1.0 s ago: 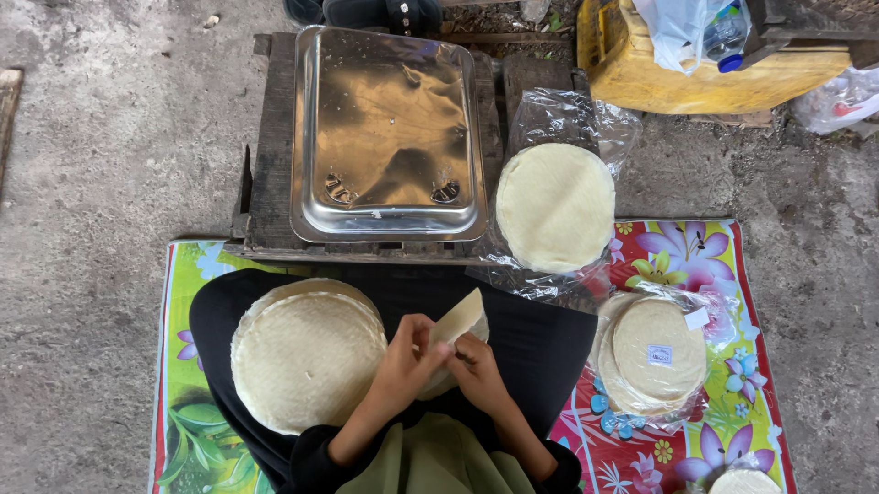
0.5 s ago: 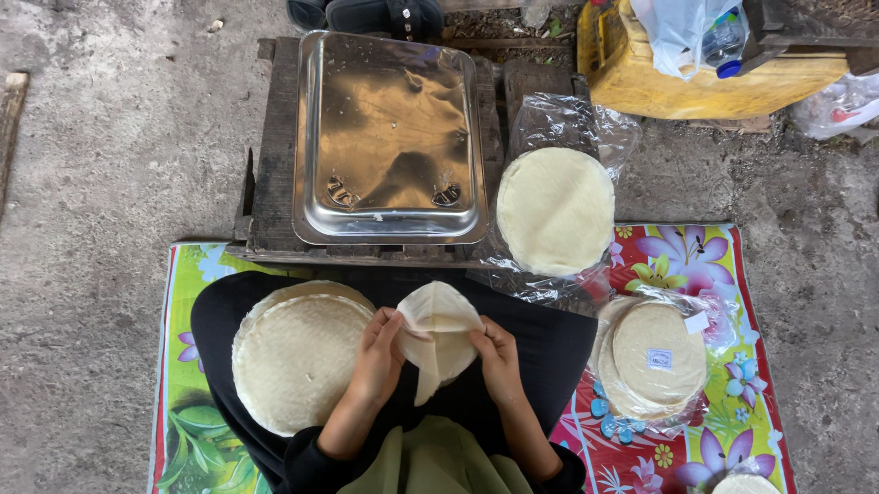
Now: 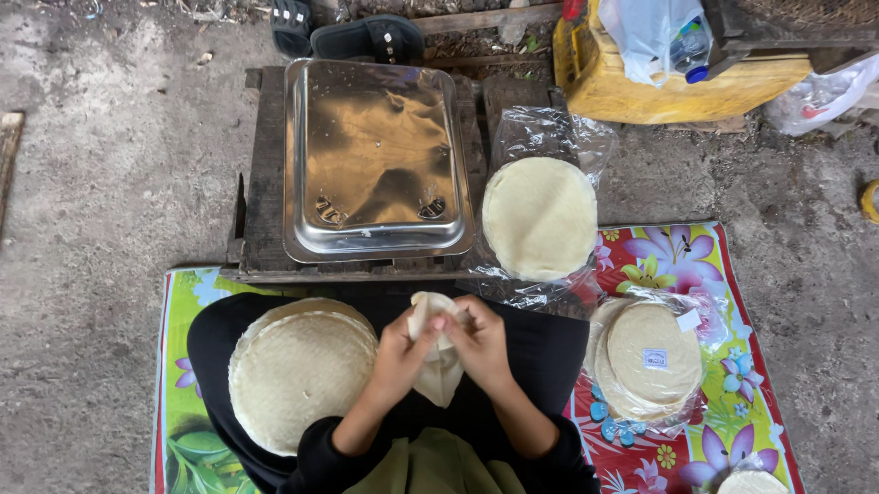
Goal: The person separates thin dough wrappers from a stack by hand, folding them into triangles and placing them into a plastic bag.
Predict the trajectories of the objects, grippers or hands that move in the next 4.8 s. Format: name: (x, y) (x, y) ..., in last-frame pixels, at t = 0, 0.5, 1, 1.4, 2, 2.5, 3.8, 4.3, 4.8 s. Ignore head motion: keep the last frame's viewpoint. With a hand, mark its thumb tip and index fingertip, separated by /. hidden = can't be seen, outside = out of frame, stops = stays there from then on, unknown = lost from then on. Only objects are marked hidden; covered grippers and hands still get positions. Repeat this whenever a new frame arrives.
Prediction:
thin round dough wrapper: (438, 350) (468, 250) (510, 235) (531, 237) (538, 221) (536, 217) (516, 165) stops
thin round dough wrapper: (435, 354) (408, 284) (405, 295) (333, 334) (351, 336) (352, 330) (534, 237) (566, 245) (547, 230)
left hand: (437, 324)/(445, 319) (360, 303)/(374, 283) (341, 312)/(357, 305) (311, 321)/(313, 314) (326, 314)/(326, 308) (337, 312)/(334, 306) (337, 322)/(336, 308) stops
right hand: (442, 316)/(444, 310) (508, 220)/(511, 224) (541, 197)/(548, 199) (565, 194)/(566, 189) (567, 178)/(570, 171) (566, 184)/(575, 163) (543, 199)/(549, 193) (578, 206)/(571, 205) (553, 183)/(552, 184)

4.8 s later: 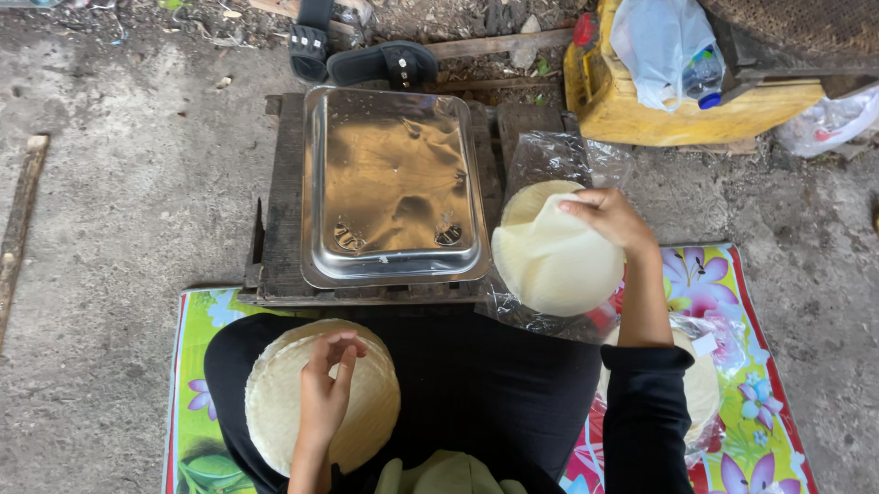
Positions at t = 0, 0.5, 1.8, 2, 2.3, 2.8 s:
thin round dough wrapper: (319, 401) (319, 401) (376, 440) (403, 444) (408, 470) (404, 464)
left hand: (352, 350)/(352, 333) (260, 348)/(256, 339) (410, 419)/(403, 410) (427, 425)/(423, 417) (435, 450)/(422, 430) (421, 430)/(421, 426)
right hand: (564, 208)/(563, 208) (569, 198)/(574, 188) (432, 399)/(425, 395) (439, 406)/(438, 402) (437, 427)/(433, 431) (438, 418)/(430, 431)

